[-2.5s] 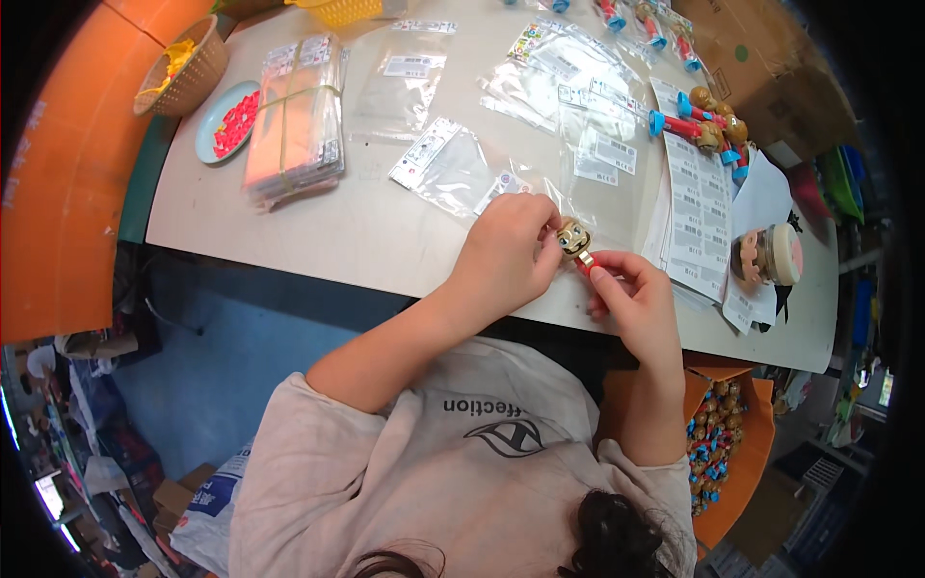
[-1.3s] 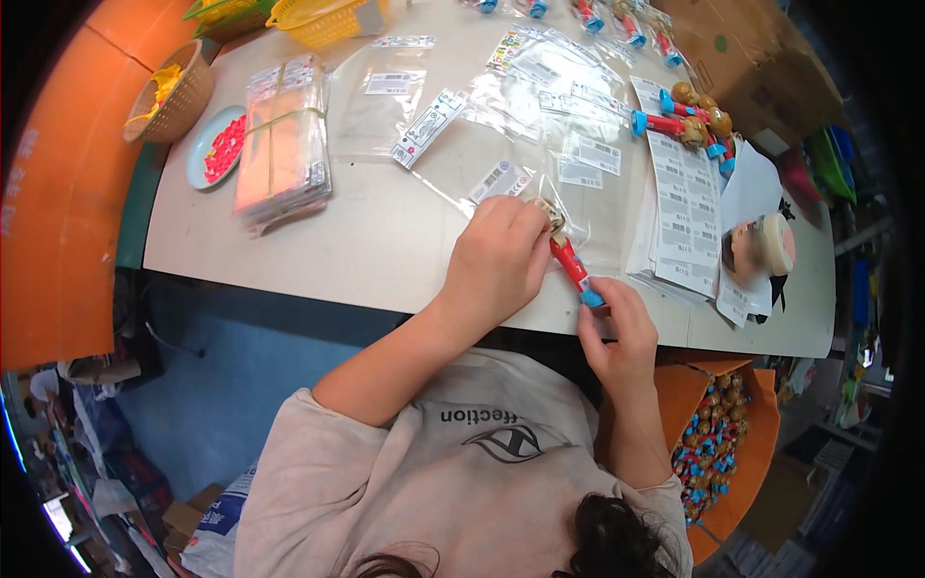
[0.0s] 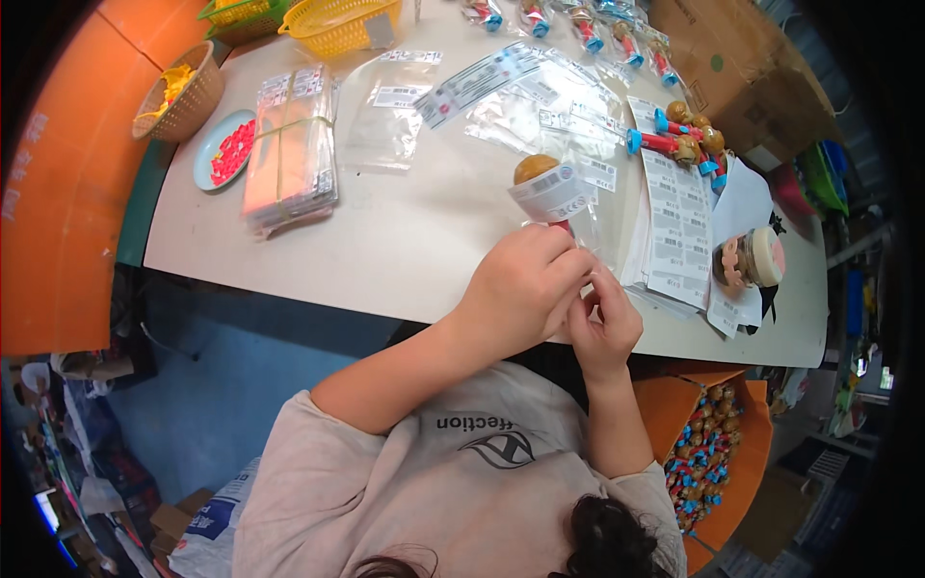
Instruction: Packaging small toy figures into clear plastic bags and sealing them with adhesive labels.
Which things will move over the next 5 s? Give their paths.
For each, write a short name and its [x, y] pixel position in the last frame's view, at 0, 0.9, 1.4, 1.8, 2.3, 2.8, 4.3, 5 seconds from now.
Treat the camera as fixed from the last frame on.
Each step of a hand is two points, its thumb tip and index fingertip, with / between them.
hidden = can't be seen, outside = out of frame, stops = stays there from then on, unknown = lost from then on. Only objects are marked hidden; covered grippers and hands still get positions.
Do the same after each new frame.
toy figure with gold head, red body and blue base: [556, 214] [534, 229] [514, 227] [496, 224] [493, 224] [469, 222] [423, 212] [468, 220]
clear plastic bag with colorful header and barcode label: [538, 166] [506, 205] [498, 203] [481, 206] [478, 209] [453, 215] [424, 216] [464, 220]
left hand: [575, 277]/[581, 267] [558, 268]/[559, 258] [544, 275]/[542, 266] [539, 276]/[541, 267] [543, 281]/[545, 269] [535, 280]/[534, 267] [399, 196]/[331, 160] [421, 188]/[404, 166]
right hand: [570, 287]/[583, 263] [594, 273]/[567, 272] [551, 297]/[557, 279] [537, 296]/[543, 276] [535, 283]/[537, 268] [521, 273]/[525, 242] [531, 192]/[526, 174] [457, 170]/[456, 161]

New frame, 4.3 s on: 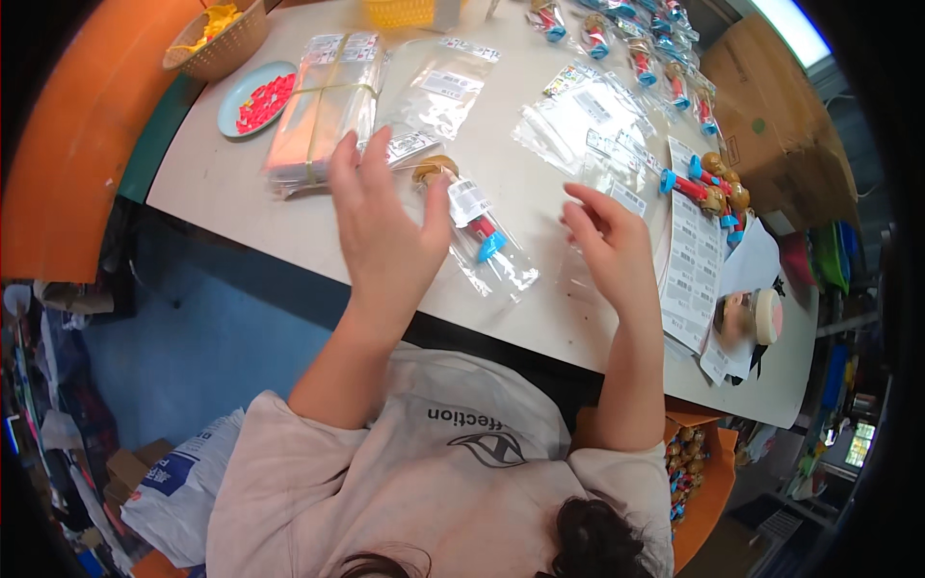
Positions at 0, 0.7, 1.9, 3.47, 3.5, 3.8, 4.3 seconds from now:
toy figure with gold head, red body and blue base: [462, 207] [498, 223] [507, 226] [523, 211] stops
clear plastic bag with colorful header and barcode label: [462, 211] [495, 223] [507, 229] [524, 210] stops
left hand: [440, 184]/[379, 132] [458, 180]/[443, 154] [509, 175]/[465, 153] [547, 259]/[553, 229] [558, 295]/[569, 274] [548, 313]/[553, 299] [546, 312]/[546, 303]
right hand: [568, 210]/[564, 191] [499, 171]/[496, 162] [589, 246]/[590, 218] [583, 297]/[575, 297] [581, 297]/[572, 301] [578, 296]/[567, 303] [561, 298]/[554, 304]

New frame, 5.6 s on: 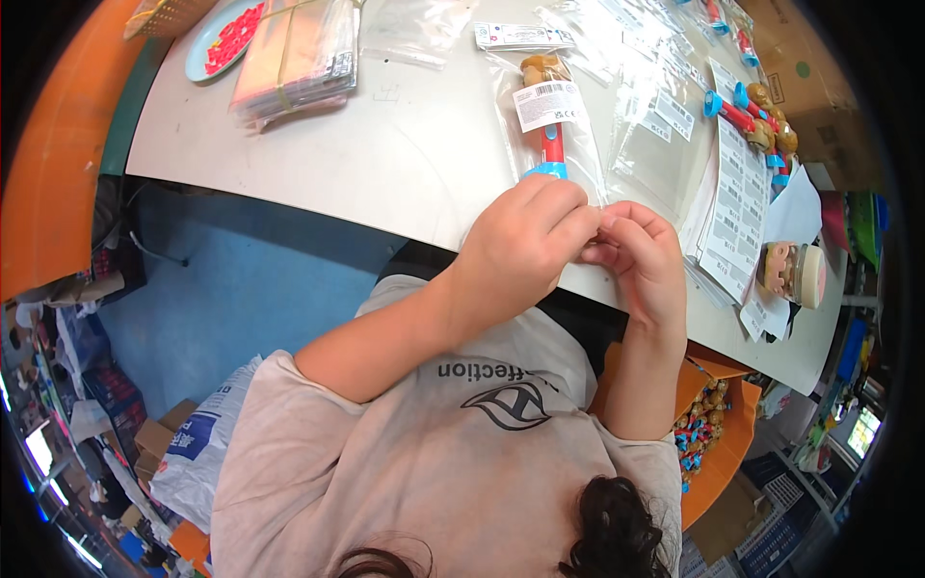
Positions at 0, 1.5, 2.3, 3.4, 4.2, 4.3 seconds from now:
left hand: [575, 237]/[587, 222] [466, 138]/[467, 145] outside unknown
right hand: [611, 213]/[597, 215] [616, 198]/[608, 210] [601, 216]/[599, 223] [598, 215]/[588, 216] [605, 251]/[601, 220] [608, 249]/[602, 218]

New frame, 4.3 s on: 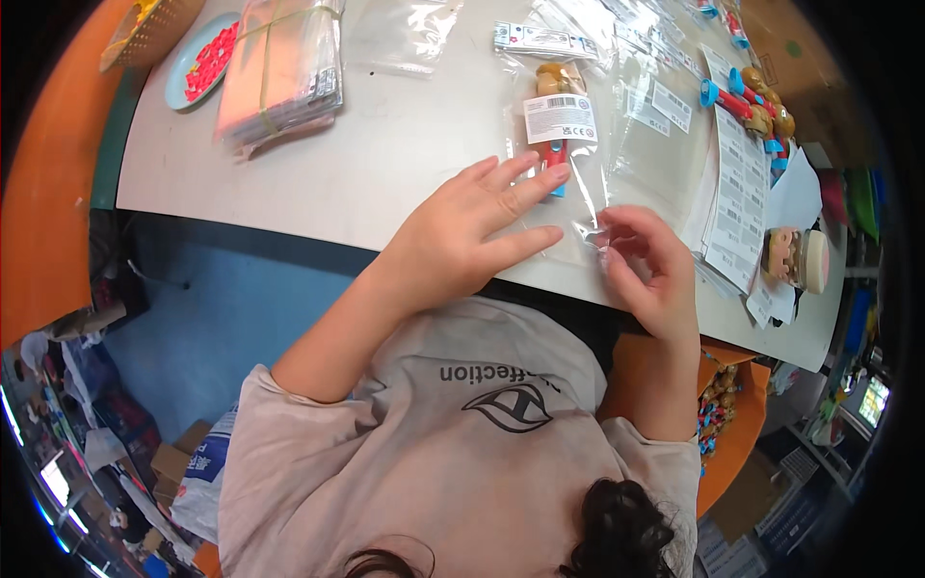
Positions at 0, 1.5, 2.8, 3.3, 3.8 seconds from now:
toy figure with gold head, red body and blue base: [554, 131] [577, 156] [571, 153] [569, 150] [561, 155]
clear plastic bag with colorful header and barcode label: [556, 134] [579, 157] [568, 153] [565, 150] [559, 153]
left hand: [521, 253]/[548, 226] [528, 264]/[549, 245] [530, 259]/[536, 239] [520, 243]/[525, 232] [510, 247]/[516, 241]
right hand: [613, 252]/[605, 221] [602, 267]/[603, 250] [594, 265]/[594, 237] [594, 255]/[595, 230] [607, 261]/[597, 247]

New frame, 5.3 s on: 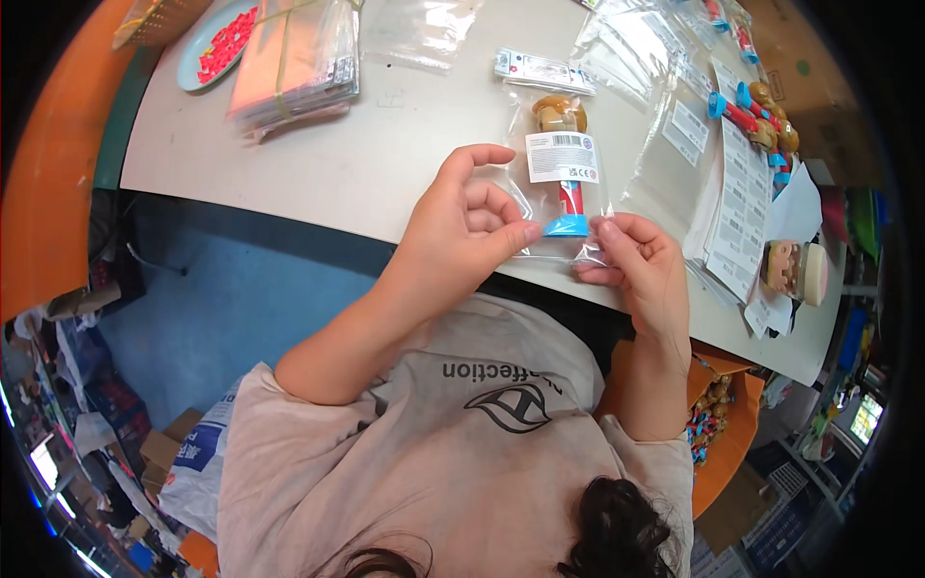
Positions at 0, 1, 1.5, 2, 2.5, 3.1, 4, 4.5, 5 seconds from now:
toy figure with gold head, red body and blue base: [565, 168] [604, 183] [622, 198] [610, 206] [604, 208] [606, 167] [609, 181] [601, 202] [619, 244]
clear plastic bag with colorful header and barcode label: [558, 162] [593, 164] [629, 166] [620, 181] [620, 195] [608, 145] [610, 169] [596, 186] [617, 221]
left hand: [536, 230]/[510, 163] [615, 171]/[531, 77] [598, 137]/[532, 62] [621, 182]/[592, 124] [626, 197]/[588, 119] [616, 153]/[585, 110] [616, 122]/[592, 108] [575, 108]/[609, 122] [609, 167]/[612, 164]
right hand: [606, 227]/[590, 219] [638, 237]/[657, 200] [663, 250]/[619, 186] [640, 234]/[624, 189] [609, 254]/[595, 212] [596, 251]/[609, 204] [603, 258]/[594, 220] [621, 272]/[595, 241] [657, 304]/[611, 281]

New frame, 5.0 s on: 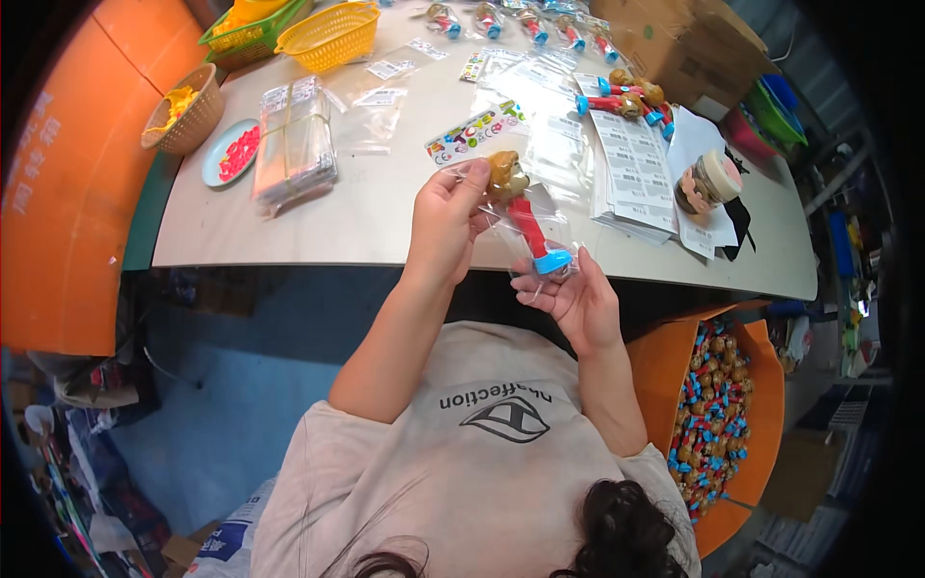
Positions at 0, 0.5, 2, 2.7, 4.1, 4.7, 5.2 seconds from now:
toy figure with gold head, red body and blue base: [522, 214] [525, 214] [526, 200] [545, 187] [524, 121] [505, 140] [507, 146]
clear plastic bag with colorful header and barcode label: [513, 199] [520, 204] [522, 188] [548, 177] [520, 112] [504, 136] [505, 142]
left hand: [482, 160]/[495, 166] [481, 167]/[502, 165] [510, 155]/[511, 150] [535, 154]/[533, 139] [504, 118]/[502, 115] [493, 143]/[485, 144] [490, 163]/[478, 148]
right hand: [579, 250]/[537, 250] [583, 252]/[553, 255] [567, 245]/[530, 240] [563, 234]/[539, 226] [545, 161]/[537, 158] [515, 185]/[526, 172] [523, 187]/[537, 164]

